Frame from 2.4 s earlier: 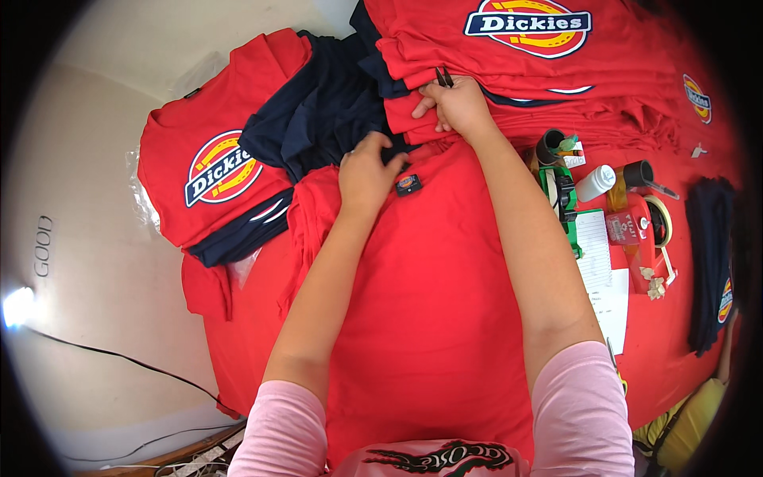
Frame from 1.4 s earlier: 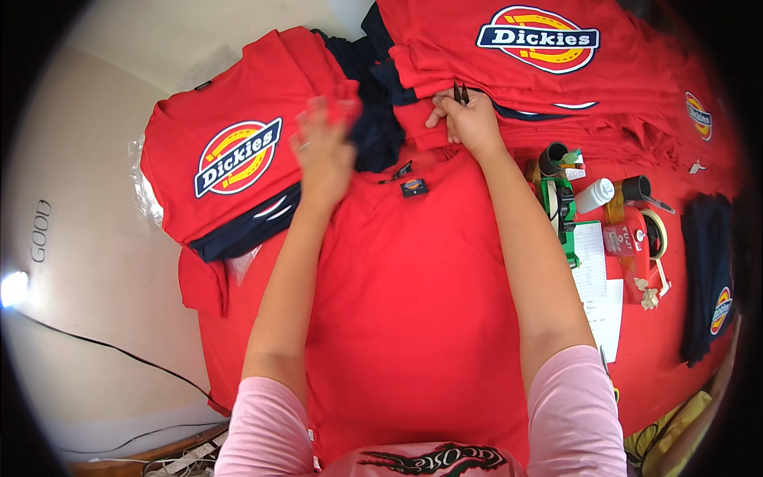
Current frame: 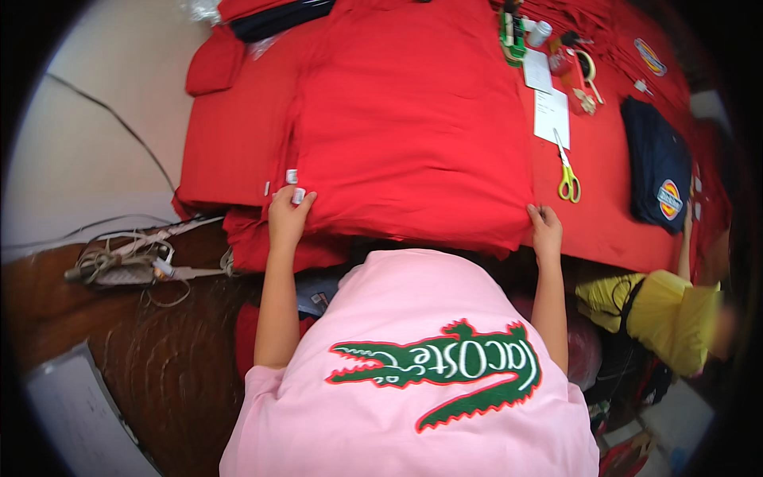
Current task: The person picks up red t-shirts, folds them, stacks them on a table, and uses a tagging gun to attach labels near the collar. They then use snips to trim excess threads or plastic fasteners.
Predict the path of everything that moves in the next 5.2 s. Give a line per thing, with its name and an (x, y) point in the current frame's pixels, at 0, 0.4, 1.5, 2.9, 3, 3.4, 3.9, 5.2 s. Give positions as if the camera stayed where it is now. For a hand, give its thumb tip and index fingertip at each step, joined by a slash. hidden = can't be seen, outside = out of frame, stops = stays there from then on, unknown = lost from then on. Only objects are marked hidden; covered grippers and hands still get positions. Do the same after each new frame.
red t-shirt with collar tag: (411, 125) (416, 114) (468, 77) (468, 77) (468, 77) (468, 77) (399, 112) (369, 66)
small white sticker: hidden hidden hidden (501, 171) (482, 177) (477, 178) (471, 180) hidden
left hand: (306, 191)/(296, 189) (287, 159)/(278, 161) (376, 169)/(360, 137) stops
right hand: (530, 205)/(533, 218) (532, 181)/(536, 190) (588, 125)/(593, 123) (508, 169)/(513, 157) (485, 178)/(488, 166) (467, 183)/(470, 167) (524, 178)/(533, 175) (516, 150)/(515, 151)

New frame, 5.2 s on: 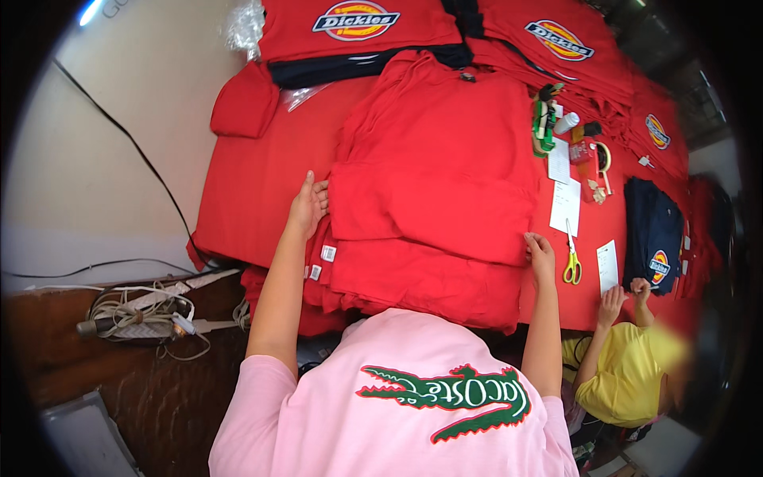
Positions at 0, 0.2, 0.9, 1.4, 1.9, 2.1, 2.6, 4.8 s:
red t-shirt with collar tag: (435, 179) (430, 185) (443, 184) (453, 210) (452, 230) (443, 203) (437, 292) (279, 417)
left hand: (310, 172)/(336, 183) (305, 194)/(329, 201) (332, 214)/(330, 210) (333, 255)/(329, 259) (285, 190)/(312, 181) (337, 226)/(336, 216) (217, 277)/(200, 245) (309, 322)/(292, 303)
right hand: (528, 236)/(526, 235) (525, 247)/(527, 246) (520, 249)/(519, 244) (522, 285)/(521, 284) (573, 222)/(561, 210) (520, 253)/(519, 238) (616, 203)/(626, 163) (396, 369)/(394, 365)

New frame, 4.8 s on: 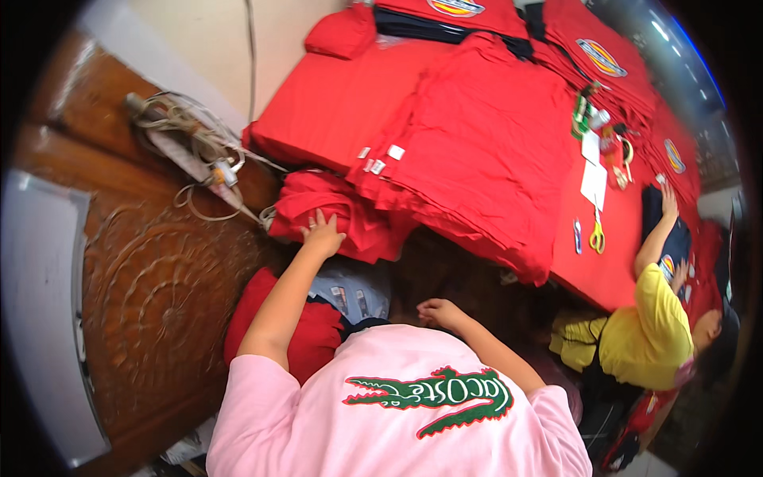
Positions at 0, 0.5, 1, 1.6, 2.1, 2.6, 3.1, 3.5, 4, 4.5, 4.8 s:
green marker pen: hidden hidden hidden hidden hidden hidden hidden hidden (594, 92) (500, 140) (366, 220)
green pen cap: hidden hidden hidden hidden hidden hidden hidden hidden hidden (474, 150) (438, 164)
left hand: (346, 236)/(333, 215) (406, 243)/(390, 221) (399, 260)/(393, 251) (383, 205)/(381, 203) (353, 192)/(351, 193) (313, 174)/(311, 171) (308, 190)/(303, 195) (308, 216)/(307, 221) (296, 212)/(293, 213) (320, 213)/(315, 210) (357, 236)/(364, 241)
right hand: (420, 311)/(416, 309) (514, 279)/(523, 266) (506, 242)/(508, 238) (523, 204)/(526, 196) (532, 226)/(533, 223) (570, 198)/(572, 196) (609, 109)/(613, 101) (635, 137)/(636, 133) (594, 100)/(594, 98) (530, 130)/(526, 127) (376, 203)/(373, 199)

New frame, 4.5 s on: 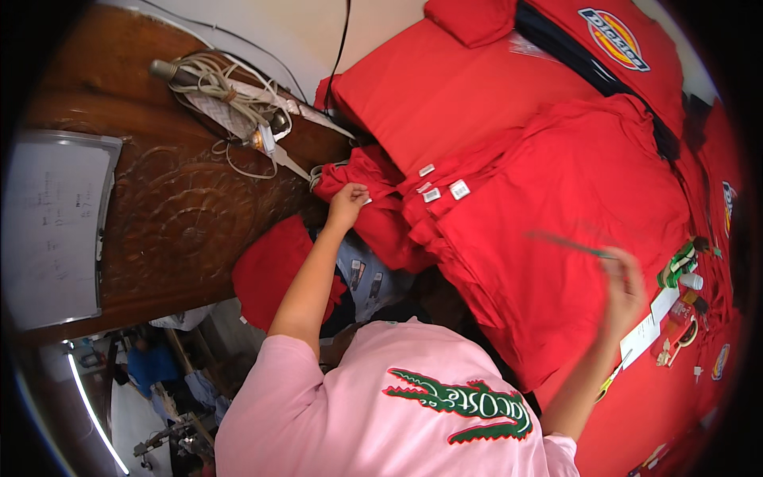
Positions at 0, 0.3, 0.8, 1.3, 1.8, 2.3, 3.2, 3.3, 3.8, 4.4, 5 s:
green marker pen: (572, 246) (389, 239) (379, 235) (408, 194) (381, 194) (375, 184) (607, 324) (663, 330) (704, 254) hidden hidden
green pen cap: (539, 236) (493, 227) (422, 215) (367, 208) (346, 184) (354, 193) (592, 307) (657, 311) hidden hidden hidden
left hand: (367, 194)/(365, 188) (374, 248)/(381, 254) (357, 253)/(359, 269) (366, 201)/(362, 200) (364, 188)/(347, 193) (363, 196)/(364, 188) (505, 299)/(515, 286) (518, 288)/(524, 278) (505, 311)/(505, 300) (398, 253)/(389, 246) (384, 225)/(388, 220)
right hand: (611, 259)/(609, 252) (403, 232)/(403, 225) (371, 232)/(367, 237) (399, 194)/(400, 188) (371, 195)/(377, 190) (364, 185)/(367, 182) (609, 321)/(606, 314) (667, 332)/(664, 322) (703, 258)/(703, 255) (668, 307)/(682, 300) (572, 308)/(579, 295)

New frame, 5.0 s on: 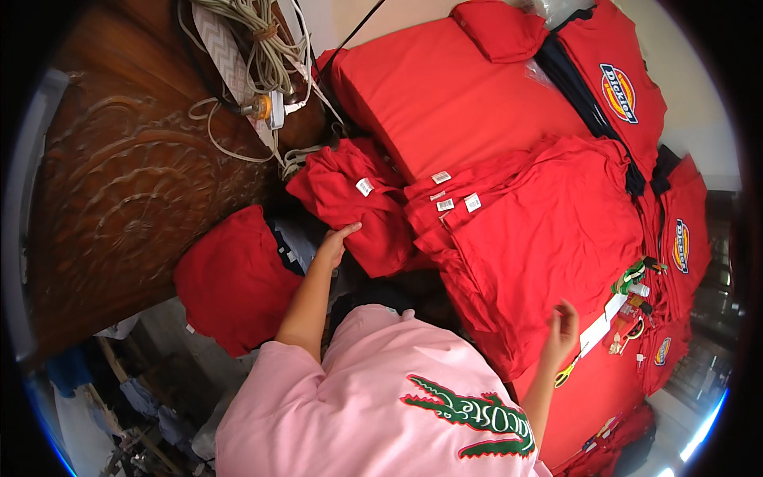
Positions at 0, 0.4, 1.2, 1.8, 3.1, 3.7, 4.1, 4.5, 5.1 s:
blue thread snips: (549, 367) (549, 367) (549, 367) (549, 367) (549, 367) (549, 367) (549, 367) (544, 362) (541, 342)
red t-shirt with white side label: (554, 238) (554, 238) (554, 238) (554, 238) (560, 233) (526, 222) (532, 232) (540, 238) (539, 227)
bundle of red shirts: (355, 203) (345, 203) (351, 211) (366, 184) (377, 201) stops
left hand: (356, 225)/(355, 218) (340, 236)/(340, 230) (342, 238)/(342, 230) (354, 166)/(343, 172) (493, 156)/(519, 157) (445, 243)/(450, 237) (455, 277)/(491, 243) (498, 319)/(501, 313) (498, 293)/(507, 283)
right hand: (554, 311)/(560, 301) (386, 207)/(384, 196) (406, 194)/(399, 193) (396, 290)/(389, 269) (584, 365)/(592, 365) (531, 321)/(533, 325) (531, 346)/(531, 354) (536, 361)/(542, 362) (525, 337)/(532, 329)

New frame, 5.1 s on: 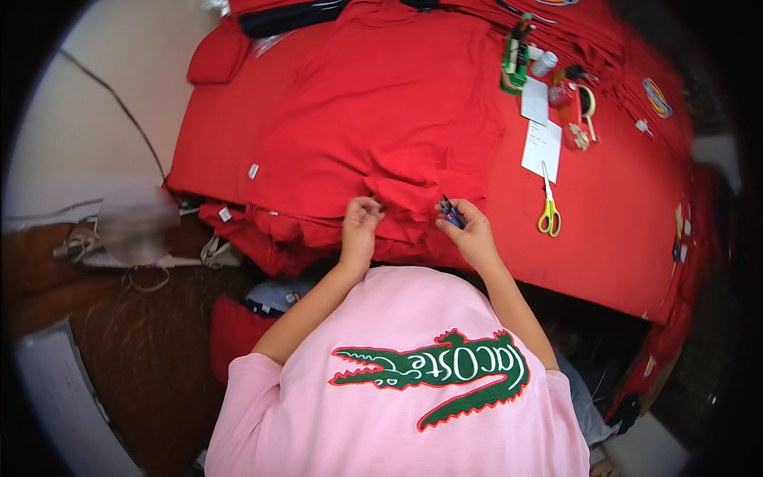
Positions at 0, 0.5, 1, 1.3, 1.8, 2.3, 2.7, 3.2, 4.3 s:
blue thread snips: (452, 213) (444, 214) (442, 203) (446, 207) (457, 201) (476, 194) (464, 191) (441, 184) hidden
red t-shirt with white side label: (376, 125) (373, 123) (361, 124) (358, 123) (364, 119) (370, 108) (373, 102) (368, 101) (389, 90)
folded red Dickies t-shirt: hidden hidden hidden hidden (216, 463) (216, 463) (216, 463) (216, 463) (249, 356)
left hand: (376, 211)/(375, 197) (413, 224)/(410, 210) (413, 219)/(406, 204) (418, 217)/(410, 201) (443, 215)/(437, 198) (460, 212)/(456, 195) (451, 209)/(447, 194) (391, 211)/(376, 196) (267, 368)/(277, 375)
right hand: (438, 222)/(441, 209) (426, 216)/(425, 208) (424, 203)/(426, 200) (427, 201)/(429, 201) (450, 200)/(453, 203) (468, 196)/(469, 199) (457, 193)/(459, 195) (437, 185)/(438, 190) (455, 157)/(458, 167)

